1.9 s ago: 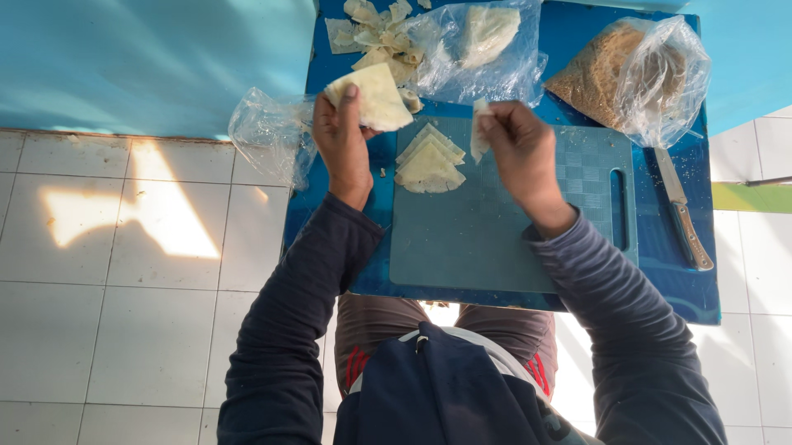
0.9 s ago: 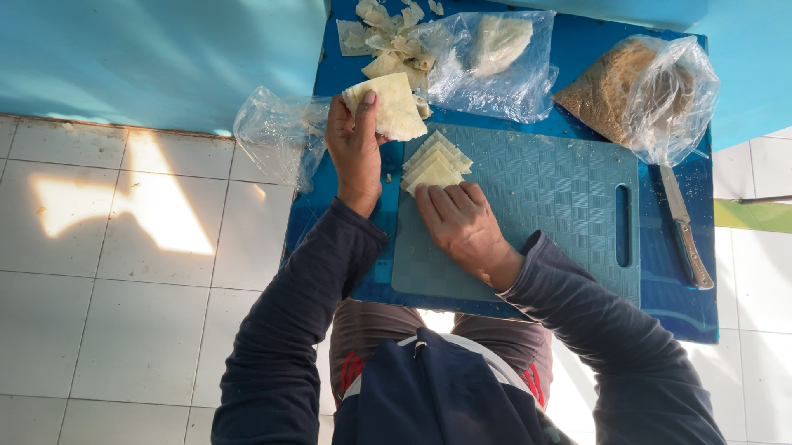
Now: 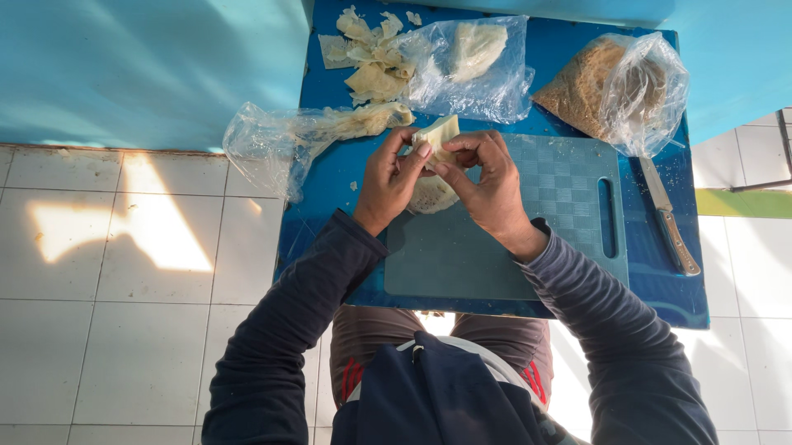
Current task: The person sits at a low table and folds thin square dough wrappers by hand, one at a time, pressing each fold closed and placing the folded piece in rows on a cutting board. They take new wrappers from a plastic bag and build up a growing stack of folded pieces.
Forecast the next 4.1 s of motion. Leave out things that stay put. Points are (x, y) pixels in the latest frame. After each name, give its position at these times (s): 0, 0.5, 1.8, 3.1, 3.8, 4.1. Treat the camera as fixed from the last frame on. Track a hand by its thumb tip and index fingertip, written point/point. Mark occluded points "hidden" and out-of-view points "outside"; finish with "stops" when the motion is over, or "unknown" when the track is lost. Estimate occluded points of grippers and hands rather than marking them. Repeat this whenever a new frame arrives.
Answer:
stack of dough wrappers: (436, 137) (434, 149) (375, 120) (435, 143) (426, 151) (391, 125)
thin dough wrapper: hidden (460, 143) (420, 188) (429, 200) stops
left hand: (426, 148)/(430, 140) (422, 145)/(427, 142) (336, 112)/(354, 113) (435, 162)/(432, 141) (416, 149)/(413, 145) (368, 114)/(371, 118)
right hand: (439, 167)/(449, 146) (470, 139)/(473, 135) (418, 230)/(400, 208) (453, 151)/(456, 141) (471, 136)/(469, 130) (482, 130)/(479, 123)

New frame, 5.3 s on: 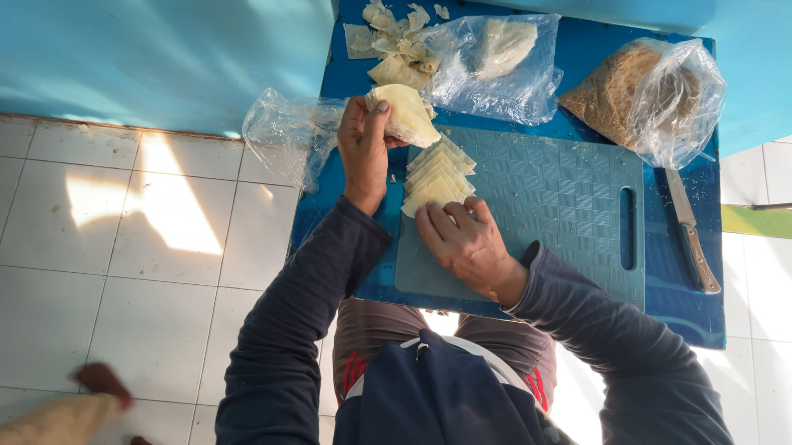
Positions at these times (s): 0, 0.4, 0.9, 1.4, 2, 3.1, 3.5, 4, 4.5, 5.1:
stack of dough wrappers: (406, 115) (453, 142) (452, 141) (449, 148) (448, 143) (411, 107) stops
thin dough wrapper: hidden hidden hidden hidden (492, 136) (430, 212) (480, 155) (480, 179) (437, 206) (433, 209)
left hand: (382, 104)/(388, 105) (437, 140)/(440, 129) (453, 160)/(449, 137) (448, 155)/(444, 138) (429, 139)/(434, 128) (391, 109)/(393, 103) stops
right hand: (437, 234)/(422, 209) (454, 178)/(473, 148) (462, 164)/(471, 148) (478, 150)/(474, 146) (516, 125)/(510, 120) (433, 247)/(419, 222) (499, 150)/(494, 143) (491, 166)/(483, 158) (440, 240)/(427, 214) (436, 243)/(422, 221)

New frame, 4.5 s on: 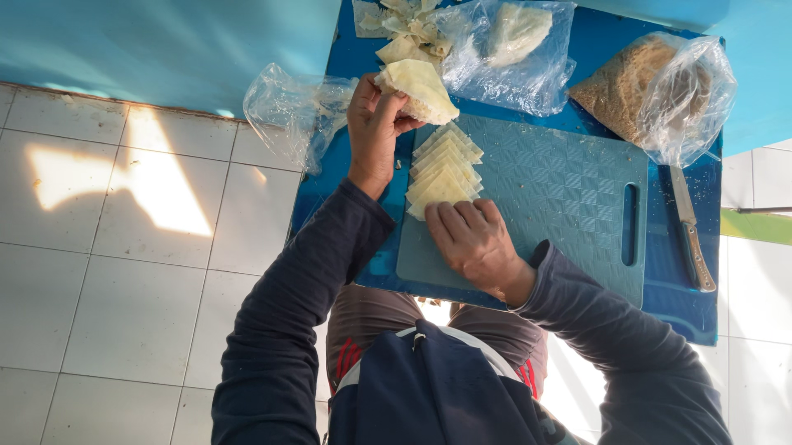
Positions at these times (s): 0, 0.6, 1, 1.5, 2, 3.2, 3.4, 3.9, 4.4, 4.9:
stack of dough wrappers: (421, 91) (423, 94) (434, 99) (466, 144) (463, 141) (434, 113) (422, 103) (417, 101) (421, 102) (434, 110)
thin dough wrapper: hidden hidden hidden hidden hidden (527, 126) (528, 149) (441, 202) (438, 207) (434, 214)
left hand: (399, 92)/(401, 84) (403, 94)/(403, 84) (416, 97)/(416, 84) (458, 151)/(456, 131) (465, 158)/(459, 133) (414, 99)/(417, 92) (399, 89)/(402, 82) (393, 87)/(397, 83) (397, 88)/(400, 82) (418, 98)/(415, 88)
right hand: (442, 230)/(431, 203) (438, 233)/(425, 209) (431, 221)/(436, 193) (487, 152)/(492, 142) (483, 162)/(482, 152) (556, 130)/(558, 124) (546, 143)/(541, 134) (447, 234)/(439, 205) (437, 241)/(425, 215) (435, 226)/(442, 204)

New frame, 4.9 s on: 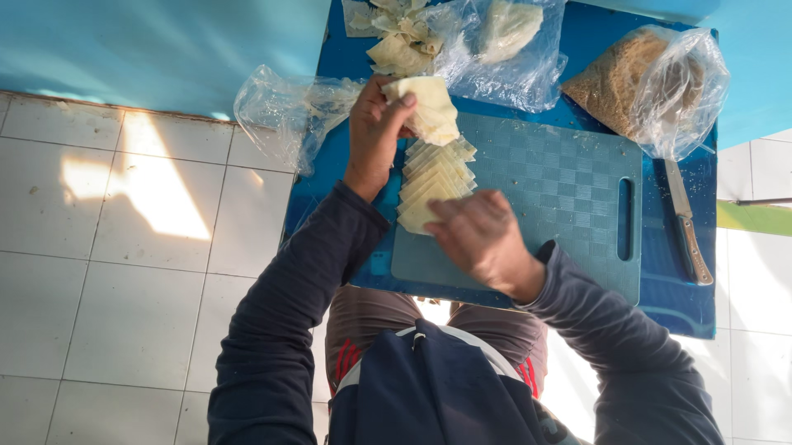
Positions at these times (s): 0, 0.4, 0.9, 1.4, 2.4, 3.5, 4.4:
stack of dough wrappers: (427, 109) (464, 147) (459, 153) (456, 155) (409, 102) (418, 109) (461, 157)
thin dough wrapper: hidden hidden hidden (490, 148) (464, 184) (427, 214) (430, 221)
left hand: (410, 97)/(407, 87) (466, 160)/(462, 143) (462, 158)/(459, 141) (457, 151)/(451, 135) (390, 88)/(388, 87) (405, 94)/(401, 91) (459, 158)/(458, 142)
right hand: (429, 225)/(436, 203) (467, 172)/(486, 150) (475, 173)/(484, 154) (501, 152)/(507, 144) (465, 192)/(463, 182) (424, 242)/(412, 220) (492, 161)/(492, 152)

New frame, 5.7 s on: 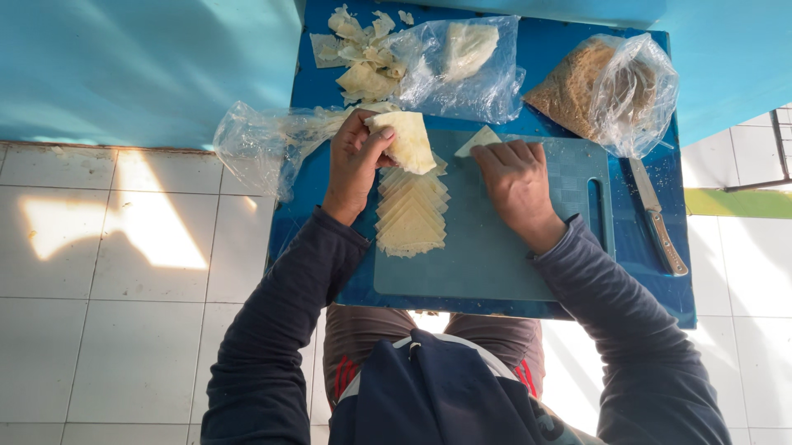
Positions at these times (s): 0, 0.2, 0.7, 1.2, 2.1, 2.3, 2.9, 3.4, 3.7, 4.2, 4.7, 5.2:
stack of dough wrappers: (406, 140) (408, 142) (413, 149) (442, 177) (438, 183) (437, 187) (435, 165) (415, 156) (411, 154) (411, 154) (415, 156) (437, 172)
thin dough wrapper: hidden hidden hidden hidden hidden (455, 190) (486, 150) (533, 131) (473, 165) (476, 164) (475, 166) (478, 159)
left hand: (387, 131)/(389, 121) (391, 133)/(391, 126) (396, 140)/(396, 129) (436, 187)/(438, 164) (437, 193)/(433, 172) (437, 188)/(433, 176) (423, 169)/(417, 160) (401, 150)/(397, 143) (396, 148)/(390, 139) (398, 149)/(393, 142) (402, 151)/(397, 143) (436, 182)/(433, 167)
right hand: (482, 162)/(477, 153) (483, 172)/(472, 160) (476, 180)/(467, 163) (444, 206)/(461, 170) (465, 186)/(465, 177) (470, 183)/(468, 175) (516, 144)/(512, 139) (551, 123)/(550, 117) (495, 162)/(487, 154) (475, 193)/(468, 177) (470, 200)/(465, 184) (453, 208)/(470, 175)

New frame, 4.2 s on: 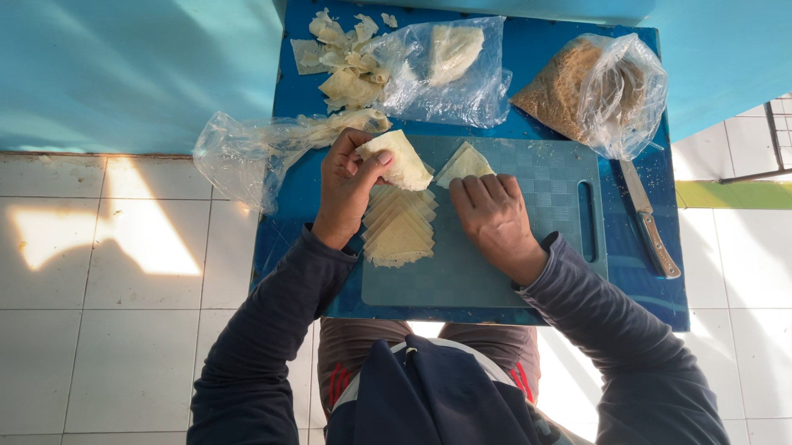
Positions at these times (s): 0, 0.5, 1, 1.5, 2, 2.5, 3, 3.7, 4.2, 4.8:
stack of dough wrappers: (398, 159) (403, 161) (426, 178) (426, 185) (430, 192) (424, 192) (423, 183) (425, 187) (425, 185) (402, 162)
thin dough wrapper: hidden hidden hidden hidden hidden hidden (462, 173) (442, 199) (463, 181) (464, 178)
left hand: (385, 155)/(380, 147) (390, 157)/(385, 149) (425, 188)/(422, 172) (430, 195)/(426, 177) (434, 199)/(425, 179) (433, 197)/(422, 182) (418, 187)/(407, 176) (428, 194)/(418, 178) (426, 195)/(416, 179) (400, 162)/(389, 149)
right hand: (465, 197)/(457, 181) (461, 204)/(455, 189) (442, 214)/(458, 181) (450, 198)/(450, 188) (458, 192)/(453, 188) (447, 213)/(445, 192) (481, 166)/(476, 160) (452, 208)/(447, 190) (480, 173)/(475, 169) (477, 180)/(469, 169)

